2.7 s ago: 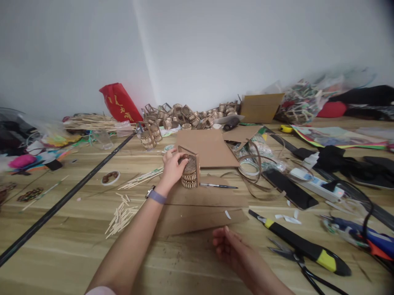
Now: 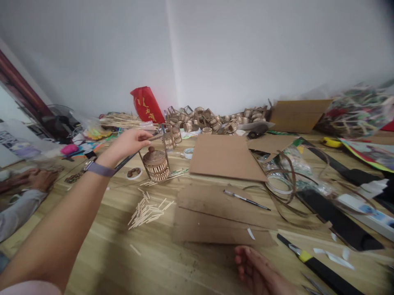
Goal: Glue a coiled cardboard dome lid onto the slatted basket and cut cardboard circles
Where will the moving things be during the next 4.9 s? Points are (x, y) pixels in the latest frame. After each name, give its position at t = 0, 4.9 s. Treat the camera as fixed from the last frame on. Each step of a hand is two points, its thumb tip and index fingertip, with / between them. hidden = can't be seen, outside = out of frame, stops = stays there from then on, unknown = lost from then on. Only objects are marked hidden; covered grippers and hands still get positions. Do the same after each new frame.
slatted basket with dome lid and handle: (156, 164) (204, 193)
left hand: (150, 142)/(154, 141) (211, 216)/(189, 179)

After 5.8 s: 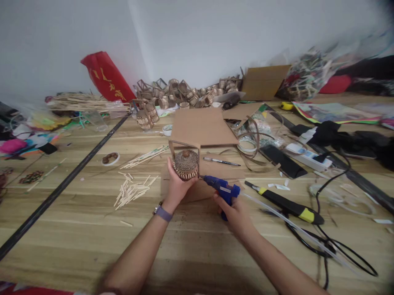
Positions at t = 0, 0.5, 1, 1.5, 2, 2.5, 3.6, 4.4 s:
blue hot glue gun: (223, 190) (220, 189) (219, 189) (214, 193) (213, 194) (218, 189) stops
right hand: (213, 194)/(214, 194) (212, 194)/(212, 192) (212, 192)/(210, 189) (207, 194)/(212, 200) (208, 195)/(211, 200) (210, 190)/(209, 192) (211, 190)/(207, 187) (210, 189)/(208, 185)

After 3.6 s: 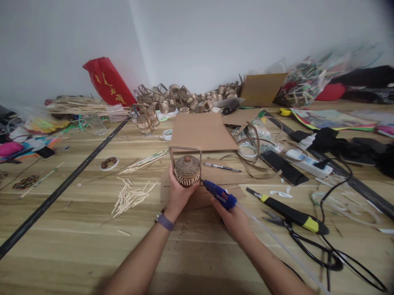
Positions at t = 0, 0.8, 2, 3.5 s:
blue hot glue gun: (220, 195) (221, 195) (230, 192) (239, 195)
right hand: (212, 197)/(208, 194) (212, 197)/(209, 191) (216, 195)/(216, 192) (230, 195)/(231, 198)

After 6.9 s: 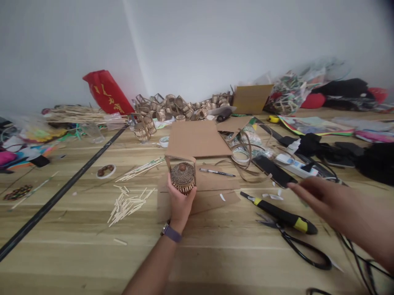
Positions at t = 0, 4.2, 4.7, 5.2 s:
slatted basket with dome lid and handle: (183, 176) (155, 126) stops
black and silver pen: (217, 172) (217, 172) (216, 172) (222, 190)
left hand: (193, 186)/(168, 173) (187, 231)/(193, 208) (180, 211)/(190, 202) (180, 215)/(185, 208)
right hand: (288, 189)/(305, 193) (217, 220)/(216, 227) (222, 178)/(224, 173) (219, 180)/(219, 183)

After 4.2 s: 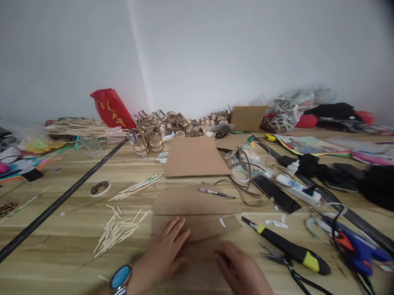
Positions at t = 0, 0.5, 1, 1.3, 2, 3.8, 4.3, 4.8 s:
black and silver pen: (217, 193) (215, 192) (222, 214) (218, 211) (219, 221) (245, 206) (233, 203) (229, 202)
narrow cardboard strip: (197, 210) (197, 210) (195, 207) (198, 207) (206, 208) (204, 232) (204, 238) (190, 188)
wide cut cardboard sheet: (197, 222) (197, 222) (197, 222) (197, 222) (197, 222) (195, 204) (199, 210) (189, 169)
left hand: (183, 263)/(190, 234) (176, 237)/(187, 227) (176, 243)/(181, 234) (172, 244)/(179, 234) (164, 256)/(172, 244) (189, 231)/(197, 224) (185, 228)/(189, 230) (156, 192)/(165, 194)
right hand: (217, 252)/(215, 260) (222, 199)/(223, 193) (218, 202)/(218, 205) (217, 207)/(215, 206) (223, 217)/(216, 215) (233, 197)/(224, 209) unknown

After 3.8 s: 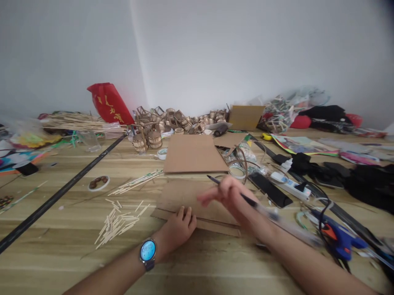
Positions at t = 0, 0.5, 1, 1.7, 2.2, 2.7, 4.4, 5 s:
black and silver pen: (243, 197) (231, 197) (226, 198) (227, 197) (227, 197) (227, 197) (252, 214) (251, 185)
narrow cardboard strip: (202, 225) (203, 230) (191, 182) (201, 158) (202, 163) stops
wide cut cardboard sheet: (194, 199) (198, 204) (191, 164) (197, 149) (197, 153) stops
rectangular cardboard piece: (230, 139) (230, 139) (230, 139) hidden hidden (242, 112) (196, 252) (211, 232)
left hand: (187, 225)/(195, 218) (184, 222)/(187, 223) (158, 186)/(166, 188) (197, 165)/(196, 160) (197, 177)/(200, 168) (203, 168)/(204, 154) (173, 228)/(170, 223) (200, 265)/(200, 234)

